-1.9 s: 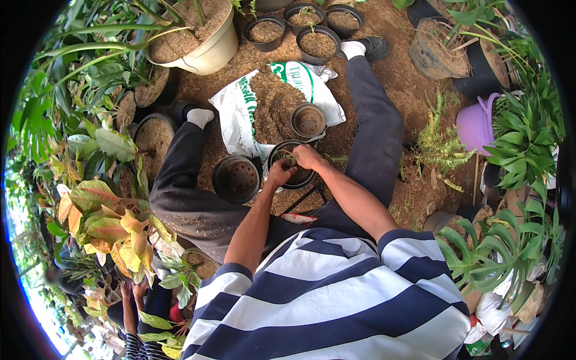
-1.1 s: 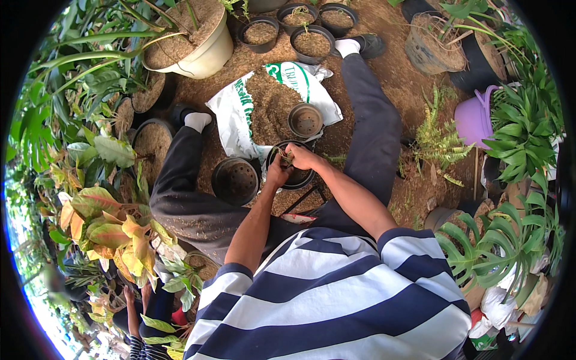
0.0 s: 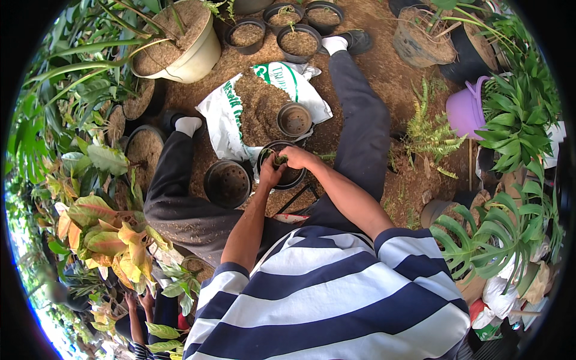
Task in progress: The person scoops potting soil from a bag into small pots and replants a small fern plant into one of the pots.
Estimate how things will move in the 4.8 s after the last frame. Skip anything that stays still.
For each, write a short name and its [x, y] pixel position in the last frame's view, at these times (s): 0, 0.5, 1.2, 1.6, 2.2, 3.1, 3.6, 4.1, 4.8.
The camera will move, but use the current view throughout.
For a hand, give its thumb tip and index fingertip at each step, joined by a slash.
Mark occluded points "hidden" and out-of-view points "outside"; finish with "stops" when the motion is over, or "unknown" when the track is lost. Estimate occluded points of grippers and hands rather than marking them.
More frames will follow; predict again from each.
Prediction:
right hand: [290, 161]/[280, 155] [295, 159]/[285, 151] [295, 165]/[287, 154] [294, 164]/[285, 148] [295, 166]/[287, 151] [293, 169]/[288, 159] [294, 156]/[288, 144] [304, 125]/[318, 117] [286, 130]/[298, 113]

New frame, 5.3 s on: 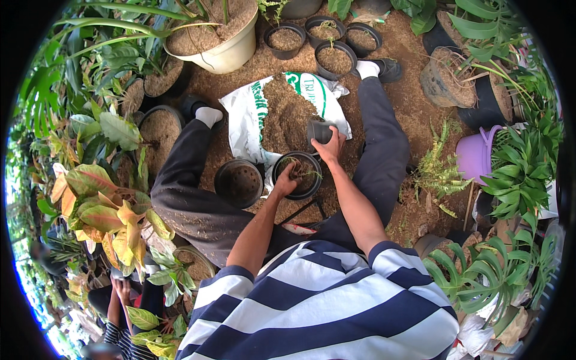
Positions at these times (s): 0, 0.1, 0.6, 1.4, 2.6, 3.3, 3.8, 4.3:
small dark plastic pot: [319, 131] [316, 135] [307, 132] [311, 122] [319, 147] [319, 154] [318, 153] [315, 158]
small fern plant: [297, 171] [297, 171] [295, 172] [293, 169] [298, 169] [293, 168] [291, 169] [287, 165]
left hand: [300, 181]/[298, 162] [301, 181]/[298, 162] [298, 181]/[296, 163] [294, 179]/[289, 163] [298, 173]/[297, 165] [293, 170]/[293, 165] [293, 169]/[289, 163] [290, 162]/[294, 167]
right hand: [312, 140]/[330, 127] [310, 143]/[327, 129] [301, 140]/[319, 128] [315, 128]/[328, 120] [324, 155]/[334, 135] [321, 171]/[328, 145] stops

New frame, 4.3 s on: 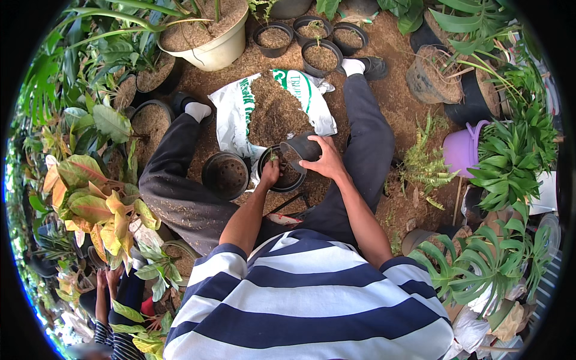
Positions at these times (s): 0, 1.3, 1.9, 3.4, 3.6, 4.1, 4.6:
small dark plastic pot: [300, 150] [301, 148] [304, 127] stops
left hand: [276, 157]/[281, 161] [279, 158]/[283, 161] [279, 159]/[281, 165] [275, 166]/[272, 160] stops
right hand: [304, 163]/[311, 138] [302, 166]/[309, 139] [313, 130]/[323, 131] [291, 181]/[285, 159] [290, 180]/[284, 160] stops

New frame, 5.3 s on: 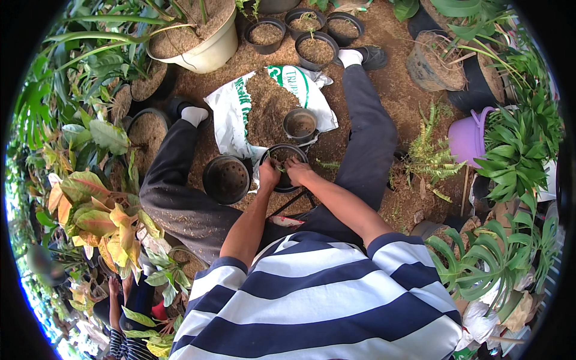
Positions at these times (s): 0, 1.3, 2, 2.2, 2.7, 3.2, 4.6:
right hand: [295, 181]/[286, 161] [293, 173]/[286, 164] [296, 178]/[294, 175] [296, 174]/[295, 170] [296, 177]/[293, 172] [297, 178]/[286, 163] [296, 132]/[311, 126]

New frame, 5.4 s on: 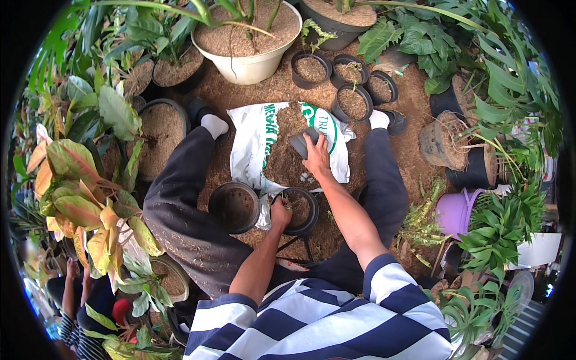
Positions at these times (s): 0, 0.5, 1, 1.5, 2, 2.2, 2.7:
small dark plastic pot: [304, 142] [312, 166] [316, 184] [315, 193] [317, 194] stops
right hand: [307, 162]/[307, 135] [308, 176]/[320, 158] [317, 195]/[332, 174] [314, 205]/[329, 181] stops

